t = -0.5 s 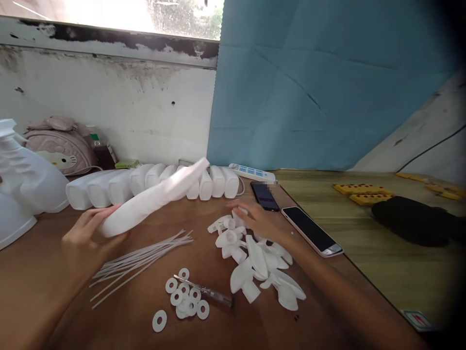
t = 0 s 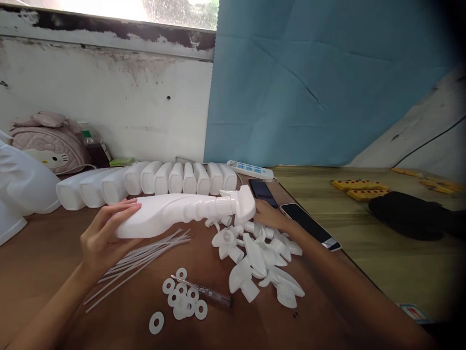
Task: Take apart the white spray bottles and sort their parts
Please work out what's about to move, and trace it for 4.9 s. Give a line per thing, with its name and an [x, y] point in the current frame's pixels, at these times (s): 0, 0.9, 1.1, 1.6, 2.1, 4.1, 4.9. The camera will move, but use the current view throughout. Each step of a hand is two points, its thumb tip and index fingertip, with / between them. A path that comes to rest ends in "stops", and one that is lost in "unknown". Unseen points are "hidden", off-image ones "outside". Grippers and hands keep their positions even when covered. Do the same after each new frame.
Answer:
white plastic bottle: [166, 214] [161, 213] [164, 217] [169, 243] [187, 215] [213, 201] [213, 201]
white trigger spray head: [244, 205] [227, 194] [233, 203] [246, 204] [281, 199] hidden [121, 288]
left hand: [145, 227]/[140, 207] [138, 227]/[120, 210] [139, 230]/[126, 214] [139, 257]/[131, 236] [139, 240]/[143, 203] [197, 219]/[187, 205] [133, 289]/[145, 268]
right hand: [243, 211]/[241, 210] [206, 230]/[201, 233] unknown

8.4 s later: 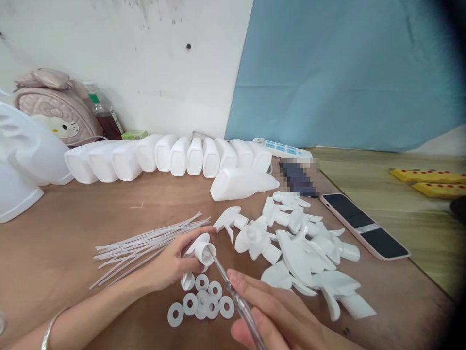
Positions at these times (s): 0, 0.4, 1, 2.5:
white trigger spray head: [199, 253] [198, 252] [195, 254] [199, 265]
clear-handled screwdriver: [238, 301] [257, 258] [259, 251] [251, 253]
left hand: [205, 268]/[217, 232] [202, 266]/[217, 232] [196, 273]/[216, 235] [190, 277]/[219, 243]
right hand: [243, 305]/[249, 311] [268, 259]/[272, 260] [276, 255]/[275, 253] [262, 234]/[264, 245]

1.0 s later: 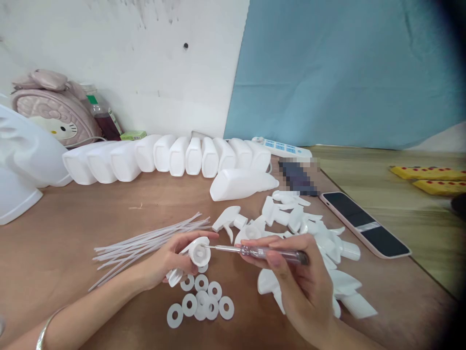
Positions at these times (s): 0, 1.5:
white trigger spray head: [194, 255] [198, 266]
right hand: [275, 255]/[274, 254] [261, 234]/[263, 245]

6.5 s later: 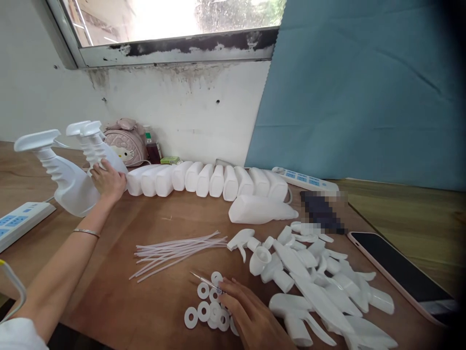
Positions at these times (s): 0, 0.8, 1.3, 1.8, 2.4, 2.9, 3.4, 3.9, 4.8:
white plastic bottle: [111, 163] [110, 162] [195, 217] [228, 256] [225, 256] [226, 236] [205, 283] [164, 214] [189, 202]
white trigger spray head: [90, 131] [107, 118] [299, 335] [396, 322] [368, 271] [357, 269] outside hidden hidden
left hand: [126, 167]/[104, 160] [120, 174]/[98, 161] [178, 228]/[179, 233] [194, 257]/[201, 248] [192, 260]/[190, 224] [191, 231]/[191, 198] [172, 238]/[179, 228] [148, 201]/[147, 200] [176, 200]/[167, 191]
right hand: [239, 307]/[219, 300] [243, 321]/[226, 320] [270, 300]/[268, 247] unknown

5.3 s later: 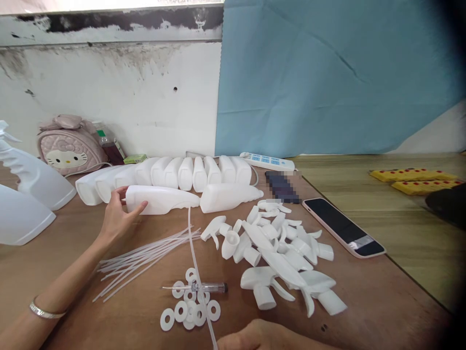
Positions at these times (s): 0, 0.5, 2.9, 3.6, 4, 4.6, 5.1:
clear-handled screwdriver: [197, 288] [197, 288] [197, 288] [202, 282] [167, 340] [191, 297] [210, 287]
white trigger spray head: hidden [207, 341] [147, 228] [168, 235] [169, 235] [168, 236] [170, 247]
thin white dip tube: [199, 278] [267, 260] hidden hidden hidden hidden hidden
left hand: [146, 201]/[129, 187] [159, 287]/[177, 245] [158, 237]/[155, 221] [177, 240]/[178, 231] [180, 245]/[179, 232] [168, 226]/[177, 231] [176, 229]/[184, 235]
right hand: outside [218, 327]/[209, 334] [139, 246]/[145, 239] [209, 293]/[205, 293] [178, 328]/[174, 322] [196, 305]/[190, 300] [207, 287]/[205, 288]

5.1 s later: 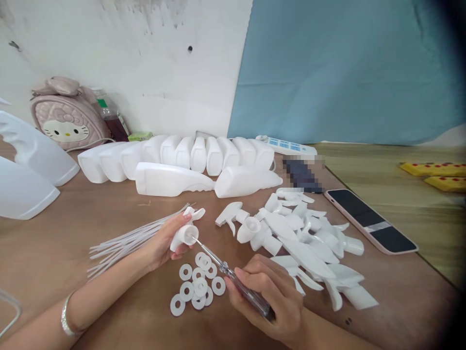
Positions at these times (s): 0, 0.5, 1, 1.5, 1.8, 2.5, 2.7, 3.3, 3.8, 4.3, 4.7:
clear-handled screwdriver: [233, 277] [233, 272] [234, 262] [234, 252] [232, 263] [240, 261] [239, 257] [235, 254] [232, 273] [238, 263] [235, 273]
white trigger spray head: [186, 231] [189, 233] [188, 229] [182, 233] [186, 242] [190, 235] [186, 236] [188, 242] [191, 236] [186, 241] [187, 241]
left hand: [192, 213]/[199, 220] [200, 217]/[201, 219] [196, 216]/[196, 219] [191, 219]/[198, 227] [196, 228]/[201, 235] [198, 228]/[200, 225] [193, 224]/[200, 228] [198, 234]/[200, 236] [201, 225]/[200, 229] [197, 230]/[199, 238] [199, 231]/[198, 236]
right hand: [233, 278]/[235, 281] [232, 270]/[238, 282] [232, 264]/[241, 275] [236, 256]/[244, 269] [234, 265]/[243, 273] [240, 264]/[253, 278] [241, 255]/[254, 271] [237, 253]/[248, 267] [233, 273]/[237, 283] [241, 261]/[258, 277] [236, 274]/[246, 283]

